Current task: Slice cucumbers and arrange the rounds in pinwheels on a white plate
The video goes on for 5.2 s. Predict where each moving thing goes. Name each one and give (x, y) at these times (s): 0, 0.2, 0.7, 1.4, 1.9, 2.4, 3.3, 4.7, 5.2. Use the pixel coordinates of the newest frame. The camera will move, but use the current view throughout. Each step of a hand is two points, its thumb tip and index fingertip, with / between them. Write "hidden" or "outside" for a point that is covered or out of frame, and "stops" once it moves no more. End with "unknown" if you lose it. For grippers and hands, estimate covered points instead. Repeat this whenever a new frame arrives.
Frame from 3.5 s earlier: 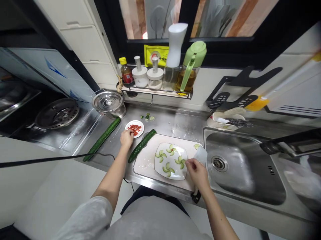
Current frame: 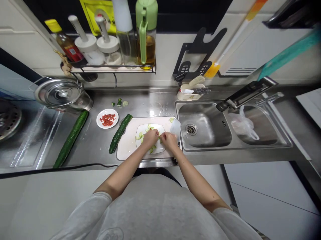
small red chili piece: hidden hidden hidden hidden hidden hidden hidden (149, 132) (150, 141)
left hand: (157, 135)/(158, 135) (158, 136)/(159, 136) (158, 136)/(159, 136) (155, 134)/(156, 134) (125, 134)/(124, 134) (108, 127)/(108, 126) (111, 118)/(111, 118) (150, 134)/(148, 130) (150, 140)/(149, 136)
right hand: (162, 135)/(161, 137) (162, 135)/(162, 138) (162, 136)/(162, 136) (166, 133)/(165, 134) (176, 135)/(175, 135) (175, 132)/(175, 134) (174, 133)/(174, 134) (151, 134)/(150, 134) (152, 140)/(152, 142)

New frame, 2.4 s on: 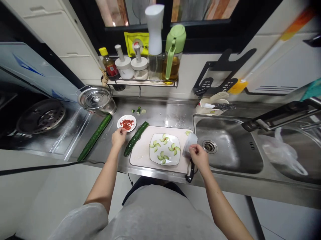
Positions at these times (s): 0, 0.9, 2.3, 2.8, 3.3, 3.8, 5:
small red chili piece: hidden hidden (164, 142) (165, 151) (163, 157) stops
left hand: (126, 131)/(126, 131) (130, 124)/(129, 124) (165, 145)/(163, 140) (164, 151)/(163, 147) (159, 156)/(159, 154) stops
right hand: (191, 147)/(190, 149) (190, 148)/(189, 149) (166, 145)/(165, 145) (166, 151)/(166, 153) (165, 157)/(165, 159) stops

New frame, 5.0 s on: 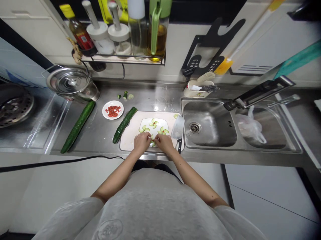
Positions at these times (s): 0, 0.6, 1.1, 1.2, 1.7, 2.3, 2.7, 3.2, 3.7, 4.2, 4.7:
small red chili piece: hidden hidden hidden hidden hidden hidden hidden (118, 108) (135, 120) (148, 142) (147, 131)
left hand: (150, 138)/(150, 137) (151, 139)/(151, 138) (145, 134)/(145, 134) (143, 132)/(143, 132) (122, 116)/(122, 116) (118, 109)/(118, 109) (119, 108)/(119, 109) (120, 106)/(118, 106) (136, 119)/(135, 118) (149, 143)/(148, 142) (142, 131)/(141, 128)
right hand: (156, 139)/(156, 140) (154, 138)/(155, 140) (164, 132)/(164, 135) (167, 131)/(167, 134) (172, 130)/(172, 132) (172, 129)/(173, 132) (173, 130)/(173, 132) (172, 130)/(172, 133) (165, 131)/(165, 133) (151, 142)/(150, 143) (148, 131)/(148, 133)

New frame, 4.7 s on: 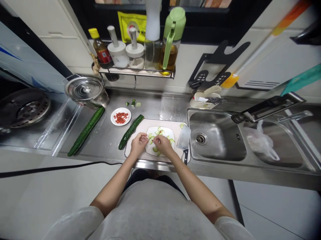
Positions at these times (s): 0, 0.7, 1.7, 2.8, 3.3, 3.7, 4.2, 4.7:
left hand: (148, 140)/(147, 136) (147, 136)/(148, 134) (148, 137)/(148, 134) (148, 138)/(148, 135) (148, 138)/(148, 135) (149, 138)/(148, 135) (144, 136)/(144, 134) (142, 146)/(141, 143)
right hand: (154, 140)/(154, 142) (152, 136)/(152, 138) (151, 136)/(152, 138) (152, 137)/(152, 138) (152, 137)/(152, 139) (154, 136)/(154, 137) (165, 132)/(165, 132) (180, 151)/(179, 150)

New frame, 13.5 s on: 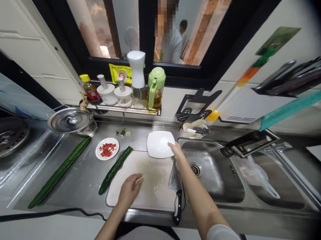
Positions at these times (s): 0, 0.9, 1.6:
empty white square plate: (161, 144) (156, 141) (155, 141)
left hand: (141, 180)/(142, 176) (134, 180)/(136, 176) (131, 174)/(133, 171)
right hand: (168, 143)/(169, 141) (162, 142)/(166, 141) (161, 141)/(169, 141)

